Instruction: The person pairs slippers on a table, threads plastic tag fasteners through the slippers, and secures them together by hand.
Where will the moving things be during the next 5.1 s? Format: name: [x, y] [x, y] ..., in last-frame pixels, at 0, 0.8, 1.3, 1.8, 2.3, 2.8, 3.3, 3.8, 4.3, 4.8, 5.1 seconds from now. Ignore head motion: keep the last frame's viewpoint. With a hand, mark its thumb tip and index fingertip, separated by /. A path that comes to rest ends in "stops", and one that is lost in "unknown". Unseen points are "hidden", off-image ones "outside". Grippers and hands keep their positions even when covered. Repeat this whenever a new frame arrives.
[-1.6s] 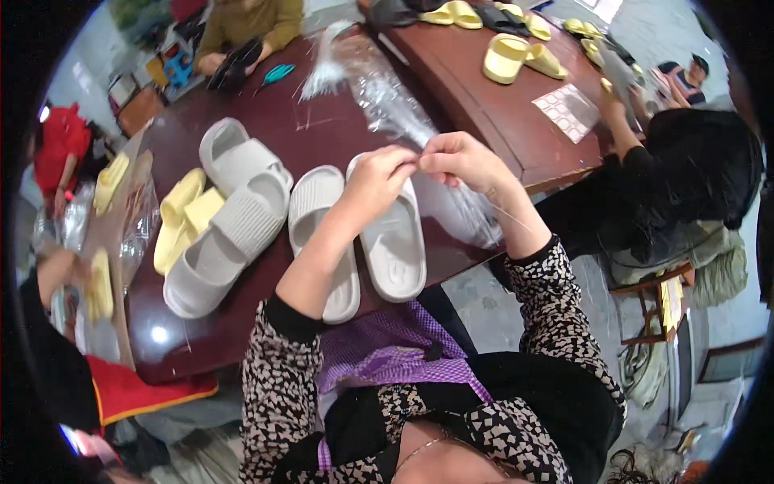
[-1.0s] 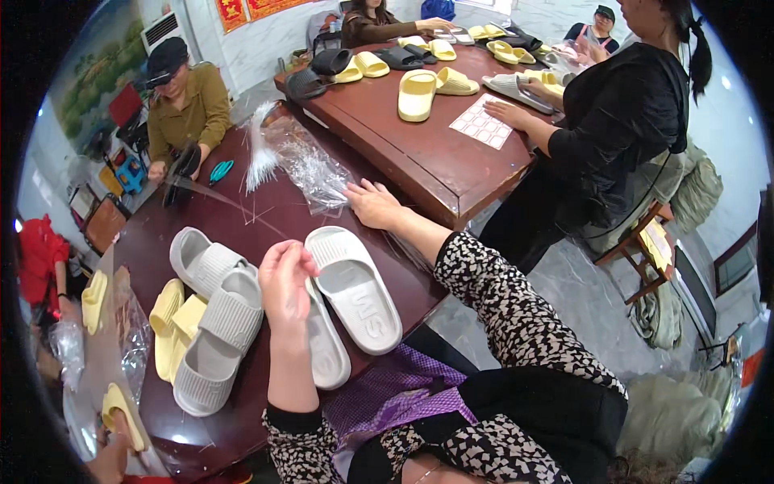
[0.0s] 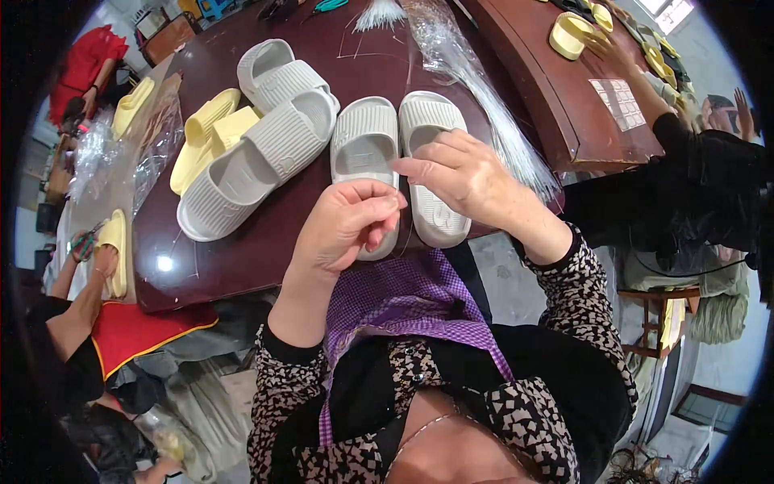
light gray ribbed slipper: [365, 167] [365, 167] [365, 167] [365, 167] [365, 167] [365, 167] [365, 167] [379, 189] [384, 191] stops
light gray ribbed slipper: [434, 163] [434, 163] [434, 163] [434, 163] [434, 163] [434, 163] [434, 163] [434, 163] [434, 163] [456, 195] [457, 195]
clear plastic tag fastener: [400, 200] [412, 229] [435, 268] [419, 188] [446, 138] [437, 146] [409, 138] [385, 117] [388, 101] [386, 90] [383, 92]
left hand: [393, 200]/[399, 203] [383, 250]/[388, 244] [394, 293]/[399, 282] [395, 209]/[395, 201] [406, 189]/[403, 185] [427, 208]/[426, 207] [388, 169]/[394, 164] [390, 168]/[399, 160] [390, 156]/[392, 138] [381, 96]/[384, 96] [375, 93]/[376, 94]
right hand: [420, 180]/[405, 161] [470, 196]/[467, 190] [474, 236]/[468, 232] [458, 178]/[451, 175] [477, 113]/[472, 115] [451, 95]/[457, 94] [440, 78]/[439, 75] [377, 82]/[371, 78] [392, 69]/[387, 65] [393, 85]/[388, 80] [400, 96]/[396, 92]

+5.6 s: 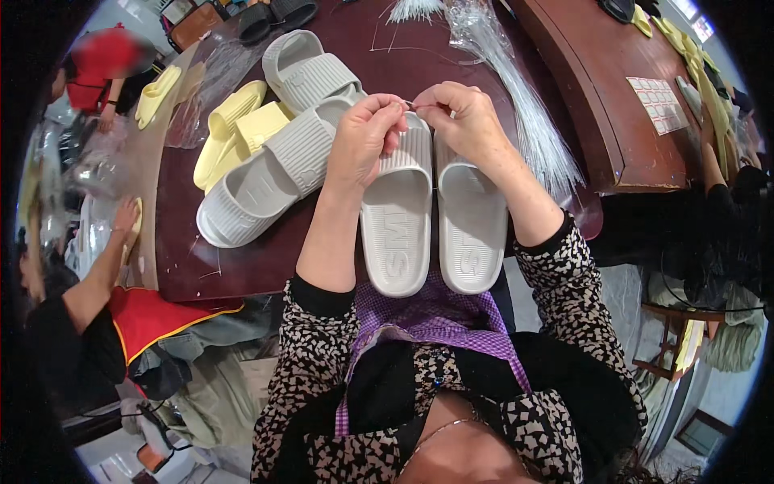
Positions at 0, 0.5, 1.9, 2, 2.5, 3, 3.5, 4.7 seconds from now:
light gray ribbed slipper: [397, 206] [398, 206] [385, 204] [386, 204] [374, 208] [397, 194] [528, 110] [659, 130]
light gray ribbed slipper: [472, 208] [470, 208] [454, 205] [452, 204] [441, 206] [467, 182] [571, 78] [651, 87]
light gray ribbed slipper: [252, 196] [252, 196] [252, 196] [252, 196] [252, 196] [255, 215] [248, 222] [291, 199]
light gray ribbed slipper: [302, 148] [302, 148] [302, 148] [302, 148] [302, 148] [329, 139] [319, 181] [345, 174]
yellow ribbed slipper: [226, 128] [226, 128] [226, 128] [226, 128] [226, 128] [226, 128] [226, 128] [242, 97]
yellow ribbed slipper: [259, 129] [259, 129] [259, 129] [259, 129] [259, 129] [259, 129] [259, 129] [252, 171]
clear plastic tag fastener: [410, 105] [412, 102] [415, 105] [414, 104] [409, 86] hidden hidden hidden
left hand: [397, 103]/[403, 107] [400, 109]/[404, 108] [405, 105]/[406, 106] [405, 106]/[407, 105] [399, 106]/[399, 99] [306, 146]/[294, 131] [296, 170]/[287, 154] [219, 166]/[212, 160]
right hand: [424, 109]/[421, 103] [425, 107]/[422, 103] [424, 111]/[422, 107] [425, 110]/[422, 107] [438, 99]/[434, 91] [443, 170]/[435, 133] [567, 70]/[559, 49] [353, 105]/[337, 70]

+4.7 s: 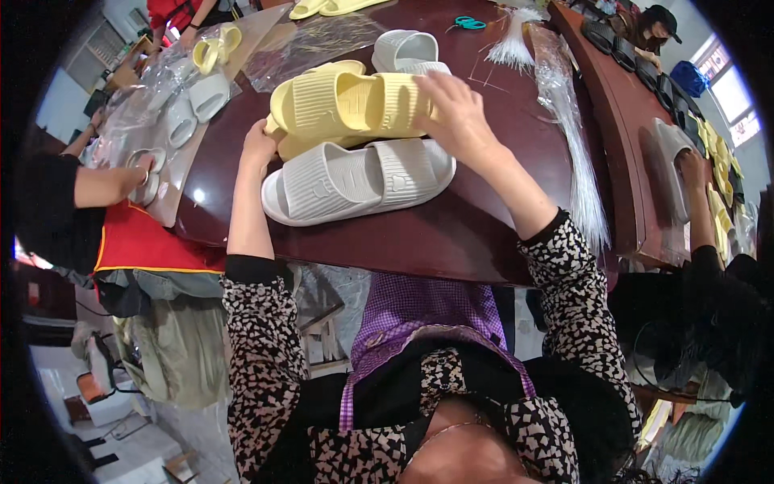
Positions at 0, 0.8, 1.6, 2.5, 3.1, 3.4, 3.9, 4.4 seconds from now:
light gray ribbed slipper: [333, 185] [340, 190] [410, 186] [330, 166] [353, 173] [362, 175] [373, 179] [363, 190]
light gray ribbed slipper: [402, 171] [415, 176] [465, 156] [425, 131] [429, 136] [430, 138] [432, 140] [427, 152]
yellow ribbed slipper: [327, 73] [343, 69] [287, 97] [483, 53] [534, 60] [561, 66] [604, 79] [604, 79]
yellow ribbed slipper: [308, 143] [303, 142] [316, 116] [598, 64] [635, 103] [649, 120] [666, 145] [666, 145]
yellow ribbed slipper: [321, 106] [321, 106] [362, 86] [301, 132] stops
yellow ribbed slipper: [397, 104] [397, 104] [432, 108] [355, 95] stops
left hand: [279, 126]/[274, 119] [297, 112]/[301, 105] [271, 96]/[276, 80] [419, 132]/[418, 96] [225, 190]/[235, 69] [195, 71]/outside [284, 212]/[263, 177] [307, 197]/[308, 182]
right hand: [430, 111]/[429, 75] [425, 211]/[401, 166] [489, 179]/[476, 166] [608, 66]/[601, 61] [665, 160]/[674, 153] [550, 137]/[546, 118] [468, 118]/[472, 110] [479, 134]/[478, 127]

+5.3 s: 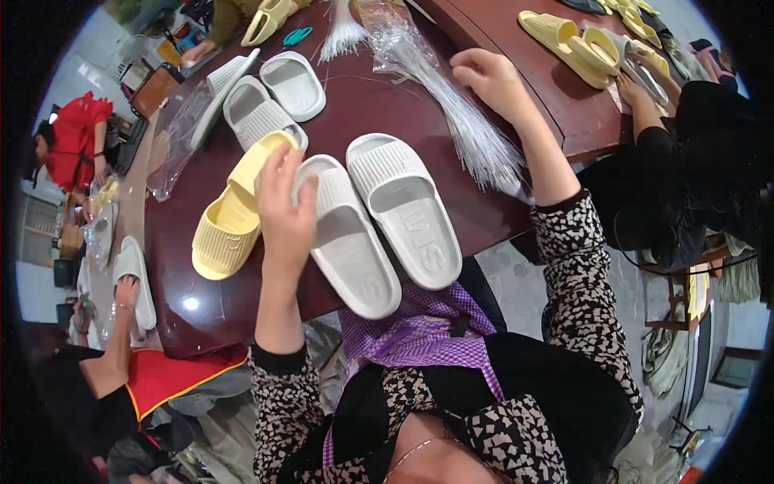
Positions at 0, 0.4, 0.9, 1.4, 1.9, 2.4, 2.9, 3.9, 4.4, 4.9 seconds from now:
light gray ribbed slipper: [345, 240] [341, 227] [321, 208] [312, 203] [312, 203] [312, 203] [312, 203] [312, 203] [312, 203] [339, 214]
clear plastic tag fastener: hidden hidden [480, 150] [466, 162] [440, 162] [381, 131] [360, 191] [373, 266] [356, 190] [387, 158]
left hand: [314, 179]/[301, 151] [363, 222]/[363, 197] [340, 195]/[344, 175] [447, 165]/[456, 150] [415, 166]/[418, 161] [368, 183]/[372, 185] [291, 226]/[298, 225] [330, 279]/[331, 271] [333, 214]/[329, 212] [361, 210]/[357, 208]
right hand: [456, 71]/[454, 62] [482, 135]/[489, 132] [488, 139]/[491, 140] [479, 178]/[481, 183] [483, 153]/[475, 153] [431, 118]/[422, 96] [437, 108]/[429, 88] [420, 234]/[414, 227] [405, 182]/[392, 177] [411, 119]/[419, 122]

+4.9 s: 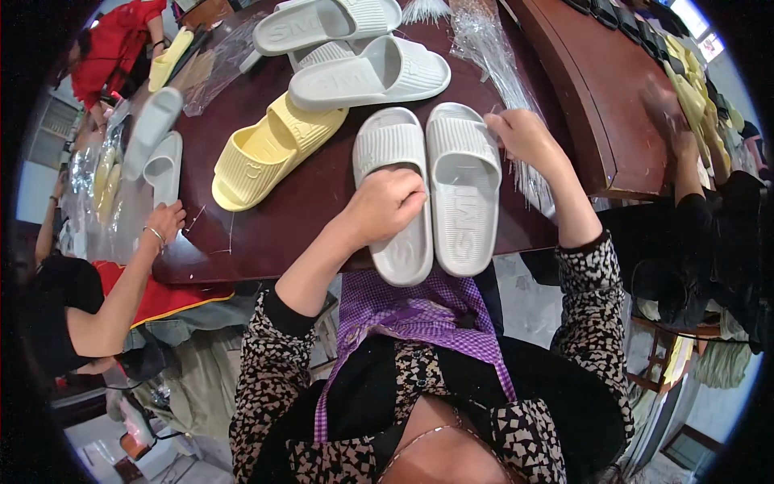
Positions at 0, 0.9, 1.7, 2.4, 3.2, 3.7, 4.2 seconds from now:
light gray ribbed slipper: [394, 194] [409, 209] [406, 207] [411, 233] stops
light gray ribbed slipper: [464, 189] [464, 189] [464, 189] [487, 223] stops
clear plastic tag fastener: [460, 151] [423, 148] [430, 154] [429, 117] stops
left hand: [421, 196]/[417, 193] [439, 203]/[436, 199] [439, 211]/[443, 201] [422, 122]/[427, 121] [418, 114]/[426, 117] [418, 115]/[422, 117] [425, 119]/[425, 116]
right hand: [492, 120]/[497, 125] [397, 117]/[395, 118] [401, 113]/[396, 112] [442, 106]/[431, 101] [443, 124]/[445, 117] [444, 126]/[445, 120] [444, 130]/[445, 124]

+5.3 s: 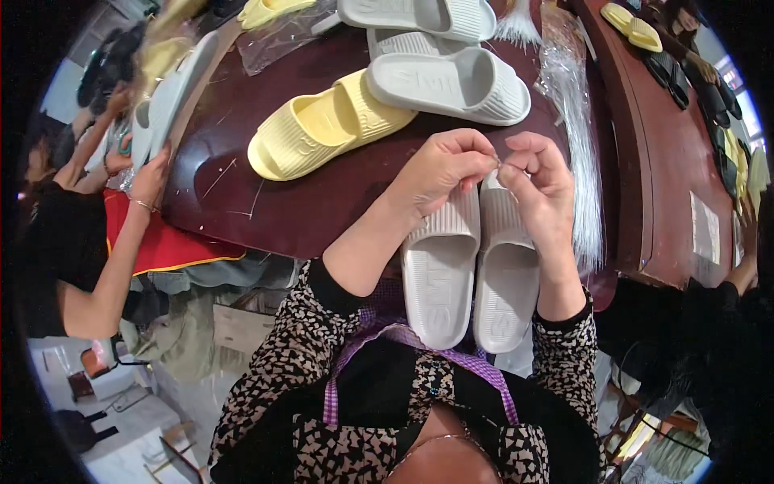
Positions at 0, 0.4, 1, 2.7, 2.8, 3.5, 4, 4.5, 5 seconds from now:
light gray ribbed slipper: [441, 260] [442, 255] [447, 243] [698, 162] [699, 164] [711, 319] stops
light gray ribbed slipper: [508, 264] [507, 259] [516, 241] hidden hidden hidden hidden hidden hidden
yellow ribbed slipper: [302, 136] [302, 136] [302, 136] [302, 136] [302, 136] [279, 173] [302, 172] [380, 209] [373, 211]
yellow ribbed slipper: [369, 105] [369, 105] [369, 105] [369, 105] [369, 105] [350, 120] [437, 167] [448, 235] [448, 235]
light gray ribbed slipper: [447, 86] [447, 86] [475, 98] [674, 211] stops
left hand: [490, 161]/[492, 157] [483, 159]/[488, 153] [446, 94]/[441, 66] [426, 174]/[424, 154] [375, 174]/[366, 151] [248, 209]/[245, 188] [233, 198]/[238, 183] [357, 149]/[361, 123] [421, 235]/[431, 220]
right hand: [502, 170]/[509, 144] [520, 158]/[522, 137] [478, 244]/[483, 205] [714, 167]/[724, 156] [715, 165]/[725, 153] [379, 114]/[383, 117] [515, 134]/[510, 133] [554, 131]/[552, 126] [540, 161]/[555, 162]

